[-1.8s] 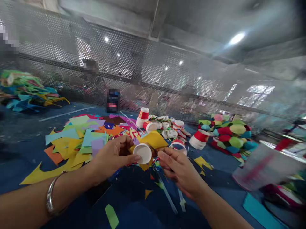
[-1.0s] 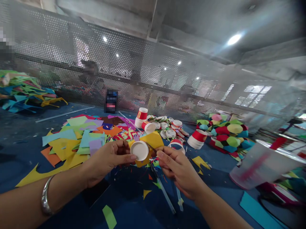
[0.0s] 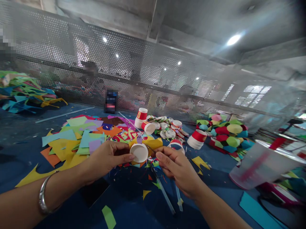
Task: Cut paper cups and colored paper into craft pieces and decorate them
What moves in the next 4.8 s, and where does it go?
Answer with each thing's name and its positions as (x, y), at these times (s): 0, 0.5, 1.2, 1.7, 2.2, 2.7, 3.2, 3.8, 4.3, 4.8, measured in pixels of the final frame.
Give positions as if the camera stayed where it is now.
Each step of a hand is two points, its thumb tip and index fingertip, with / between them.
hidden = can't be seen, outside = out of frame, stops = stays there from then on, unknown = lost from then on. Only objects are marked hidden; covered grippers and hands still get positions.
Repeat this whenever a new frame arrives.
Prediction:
cut-down red and white paper cup: (139, 153) (137, 153) (137, 154) (135, 156) (134, 157) (136, 162) (138, 164) (139, 166) (138, 164) (137, 163)
yellow paper piece: (150, 146) (149, 148) (149, 153) (147, 155) (146, 156) (141, 153) (137, 151) (137, 153) (137, 152) (135, 151)
small metal snips: (154, 153) (154, 153) (153, 153) (152, 155) (151, 157) (150, 159) (150, 159) (151, 161) (152, 160) (153, 159)
left hand: (136, 157)/(137, 159) (135, 154)/(138, 154) (134, 155)/(134, 158) (132, 154)/(134, 155) (132, 155)/(135, 154) (133, 160)/(133, 159) (135, 163)/(132, 164) (135, 165)/(137, 163) (132, 169)/(132, 163) (132, 164)/(133, 160)
right hand: (157, 152)/(154, 157) (156, 152)/(154, 158) (155, 153)/(153, 158) (155, 156)/(153, 161) (154, 159)/(151, 162) (153, 162)/(149, 165) (152, 161)/(149, 164) (153, 163)/(148, 164) (154, 163)/(150, 162) (155, 160)/(152, 163)

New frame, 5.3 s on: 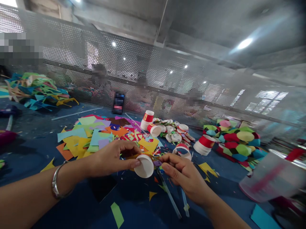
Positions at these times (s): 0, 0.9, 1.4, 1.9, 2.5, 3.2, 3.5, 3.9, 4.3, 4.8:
cut-down red and white paper cup: (144, 166) (142, 164) (142, 164) (141, 167) (142, 167) (149, 165) (148, 159) (146, 160) stops
yellow paper piece: (142, 153) (135, 153) (135, 154) (134, 155) (138, 152) (143, 150) (144, 147) (146, 147) stops
small metal snips: (159, 162) (158, 161) (157, 162) (156, 163) (157, 156) (159, 155) (160, 156) (159, 159) stops
left hand: (142, 164)/(142, 160) (142, 161)/(139, 158) (142, 162)/(140, 158) (144, 166)/(141, 162) (147, 161)/(139, 144) (151, 174)/(148, 155) (147, 165)/(146, 158) (144, 161)/(138, 162) stops
right hand: (162, 164)/(158, 166) (162, 164)/(158, 166) (162, 165)/(158, 167) (159, 166)/(156, 169) (159, 161)/(158, 160) (156, 161)/(159, 162) (162, 156)/(162, 159) (161, 157)/(159, 162) (160, 159)/(159, 164) (160, 161)/(160, 166)

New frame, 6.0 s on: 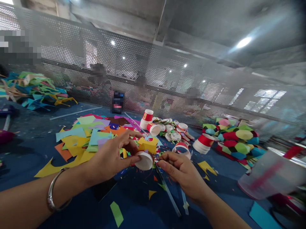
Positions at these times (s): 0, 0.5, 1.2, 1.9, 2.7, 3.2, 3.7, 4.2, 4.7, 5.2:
yellow paper piece: (146, 147) (148, 150) (148, 152) (149, 151) (147, 152) (147, 152) (147, 152) (149, 152) (150, 153) (150, 155)
left hand: (141, 158)/(142, 137) (141, 158)/(142, 134) (140, 165)/(140, 155) (141, 160)/(144, 156) (141, 158)/(145, 153) (141, 156)/(147, 149) (140, 155)/(146, 146) (141, 158)/(138, 144) (141, 158)/(138, 142) (142, 160)/(139, 143)
right hand: (159, 160)/(160, 167) (158, 161)/(160, 168) (157, 162)/(160, 169) (158, 161)/(160, 167) (158, 162)/(161, 170) (160, 161)/(164, 169) (160, 162)/(166, 170) (159, 162)/(163, 169) (159, 162)/(162, 169) (158, 162)/(162, 171)

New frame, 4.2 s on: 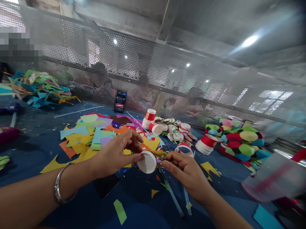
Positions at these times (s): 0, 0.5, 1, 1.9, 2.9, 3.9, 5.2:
cut-down red and white paper cup: (147, 162) (147, 162) (147, 164) (144, 152) (143, 150) (143, 148) (149, 164)
yellow paper piece: (152, 151) (153, 153) (153, 154) (123, 164) (123, 164) (123, 164) hidden
small metal snips: (160, 160) (160, 160) (160, 160) (162, 168) (150, 184) (162, 159) (161, 159)
left hand: (145, 157)/(141, 143) (145, 158)/(141, 141) (146, 159)/(142, 142) (143, 148)/(138, 138) (143, 153)/(141, 148) (143, 153)/(141, 147) (150, 171)/(145, 160)
right hand: (162, 161)/(167, 169) (162, 161)/(165, 168) (161, 162)/(165, 171) (154, 169)/(156, 171) (150, 190)/(150, 183) (161, 163)/(161, 164) (161, 164)/(159, 164)

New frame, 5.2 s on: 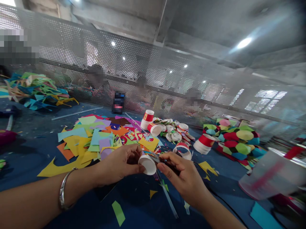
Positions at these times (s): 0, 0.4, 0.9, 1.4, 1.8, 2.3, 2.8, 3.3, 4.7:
cut-down red and white paper cup: (147, 165) (148, 166) (145, 156) (146, 160) (146, 161) (147, 163) (148, 165) (148, 166) (146, 163)
left hand: (148, 171)/(143, 161) (147, 172)/(144, 162) (147, 164)/(147, 155) (152, 169)/(149, 158) (152, 170)/(148, 157) (154, 174)/(148, 162) (153, 176)/(147, 162) (154, 178)/(147, 164) (151, 174)/(144, 162)
right hand: (159, 164)/(157, 165) (160, 163)/(158, 167) (164, 155)/(162, 157) (161, 158)/(158, 160) (160, 160)/(159, 163) (159, 163)/(157, 164) (159, 164)/(157, 166) (159, 165)/(157, 167) (160, 163)/(159, 167)

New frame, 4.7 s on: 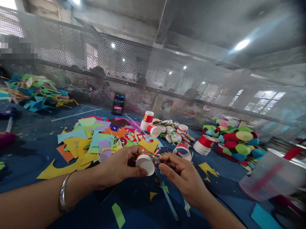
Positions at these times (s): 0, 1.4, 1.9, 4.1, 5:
cut-down red and white paper cup: (145, 164) (145, 175) (147, 174) (131, 184) (131, 184)
yellow paper piece: hidden hidden hidden (122, 167) (138, 146)
small metal snips: (159, 161) (160, 162) (160, 160) (168, 152) (161, 154)
right hand: (160, 165)/(159, 169) (154, 166)/(159, 168) (154, 162)/(158, 167) (163, 154)/(166, 160) (157, 157)/(161, 163)

